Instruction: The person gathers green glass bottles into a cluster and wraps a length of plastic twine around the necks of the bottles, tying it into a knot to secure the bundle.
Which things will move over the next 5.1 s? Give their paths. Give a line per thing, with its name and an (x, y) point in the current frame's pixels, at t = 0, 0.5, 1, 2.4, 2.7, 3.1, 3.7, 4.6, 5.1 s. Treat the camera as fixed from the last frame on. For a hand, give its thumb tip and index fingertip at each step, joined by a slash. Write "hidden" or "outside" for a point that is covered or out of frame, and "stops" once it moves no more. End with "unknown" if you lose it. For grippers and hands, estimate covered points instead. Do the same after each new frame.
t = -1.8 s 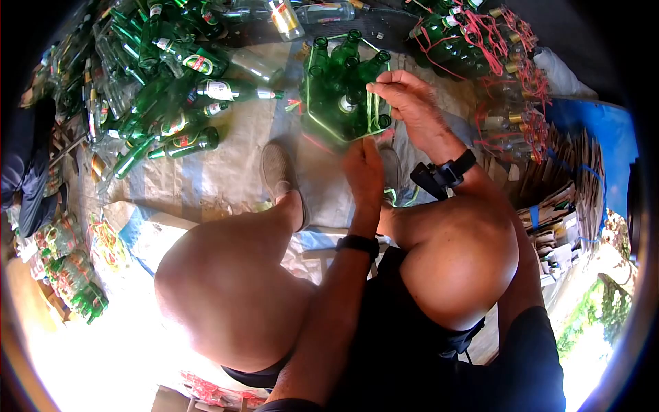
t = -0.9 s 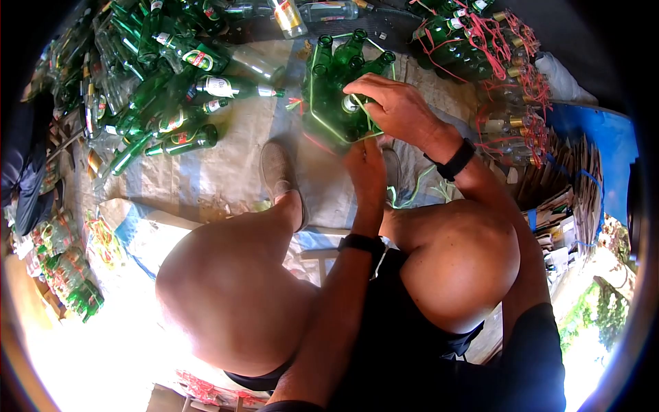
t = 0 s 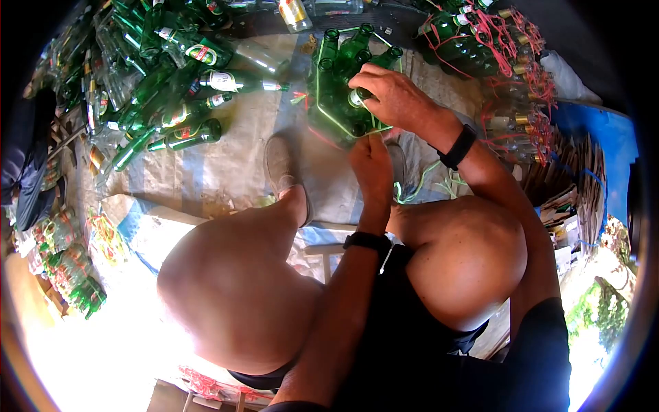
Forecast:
light green plastic twine: (373, 128) (371, 128) (369, 126) (373, 122) (374, 112) (370, 113) (362, 115) (361, 123) (359, 123)
bundle of green glass bottles: (351, 82) (352, 83) (356, 83) (364, 82) (365, 78) (365, 78) (362, 81) stops
left hand: (375, 132)/(386, 135) (372, 139)/(379, 145) (367, 137)/(371, 140) (369, 133)/(359, 140) (370, 124)/(359, 128) (359, 106)/(352, 106) (345, 113)/(337, 114) (334, 122)/(332, 119) (335, 122)/(332, 119)
right hand: (371, 93)/(354, 82) (375, 93)/(357, 85) (380, 123)/(360, 80) (385, 125)/(359, 85) (384, 123)/(362, 87) (383, 121)/(363, 88) (379, 120)/(361, 85) (377, 121)/(359, 89) (372, 121)/(357, 89)

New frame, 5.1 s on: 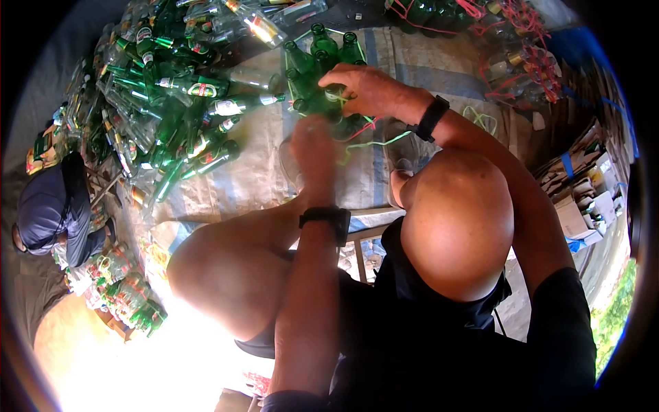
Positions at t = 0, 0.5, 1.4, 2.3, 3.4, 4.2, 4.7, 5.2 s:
left hand: (318, 117)/(317, 115) (321, 122)/(317, 120) (323, 124)/(322, 122) (324, 120)/(324, 117) (322, 112)/(329, 121) (324, 111)/(333, 119) (324, 114)/(331, 118) (317, 119)/(317, 116)
right hand: (345, 106)/(322, 83) (347, 105)/(322, 82) (350, 109)/(321, 82) (335, 106)/(330, 107) (331, 95)/(335, 95) (343, 71)/(347, 72) (336, 67)/(338, 69) (335, 72)/(343, 75)

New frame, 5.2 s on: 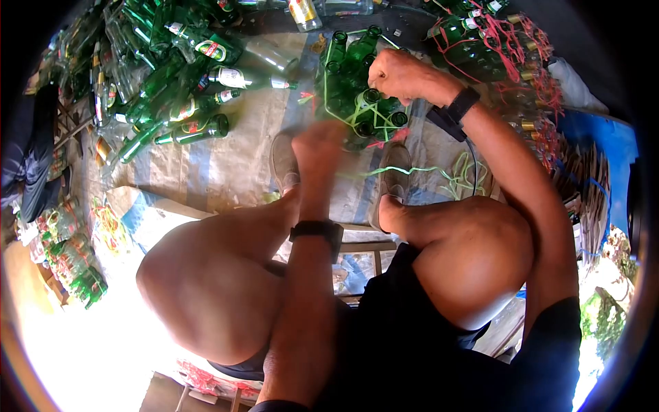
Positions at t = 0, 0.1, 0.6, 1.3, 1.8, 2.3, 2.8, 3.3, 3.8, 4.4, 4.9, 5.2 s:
light green plastic twine: (356, 119) (356, 119) (351, 123) (357, 117) (358, 116) (358, 114) (359, 113) (353, 116) (350, 121) (345, 124) (359, 133) (366, 140)
bundle of green glass bottles: (360, 84) (360, 84) (360, 84) (360, 84) (360, 84) (360, 84) (360, 84) (360, 82) (361, 82) (357, 80) (348, 89) (349, 93)
left hand: (339, 123)/(339, 120) (337, 121)/(336, 116) (335, 116)/(326, 96) (332, 112)/(325, 92) (332, 111)/(324, 91) (334, 110)/(325, 89) (333, 111)/(323, 90) (332, 111)/(326, 91) (331, 111)/(328, 92) (331, 114)/(327, 94) (353, 141)/(349, 126) (365, 153)/(362, 141)
right hand: (378, 83)/(383, 89) (378, 83)/(387, 88) (356, 133)/(373, 101) (431, 113)/(428, 83) (602, 162)/(585, 109) (428, 219)/(421, 212) (393, 176)/(390, 177) (374, 117)/(384, 76) (343, 129)/(376, 83) (355, 123)/(374, 86) (377, 138)/(373, 103) (383, 139)/(371, 107)

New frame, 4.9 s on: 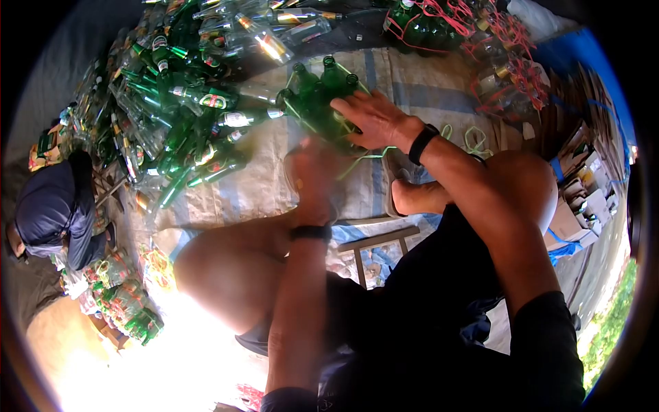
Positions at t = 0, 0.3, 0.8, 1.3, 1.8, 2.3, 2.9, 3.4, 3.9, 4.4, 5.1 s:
left hand: (332, 140)/(326, 129) (343, 145)/(338, 137) (348, 146)/(342, 140) (341, 130)/(340, 131) (329, 127)/(328, 131) (322, 132)/(320, 131) (320, 142)/(319, 139) (325, 144)/(324, 141) (324, 139)/(324, 138) stops
right hand: (353, 131)/(338, 104) (358, 131)/(338, 108) (357, 131)/(335, 106) (356, 127)/(336, 108) (354, 129)/(336, 108) (352, 125)/(338, 106) (350, 128)/(336, 104) (349, 124)/(332, 105) (340, 125)/(332, 130) (342, 127)/(336, 131) (344, 114)/(350, 112)

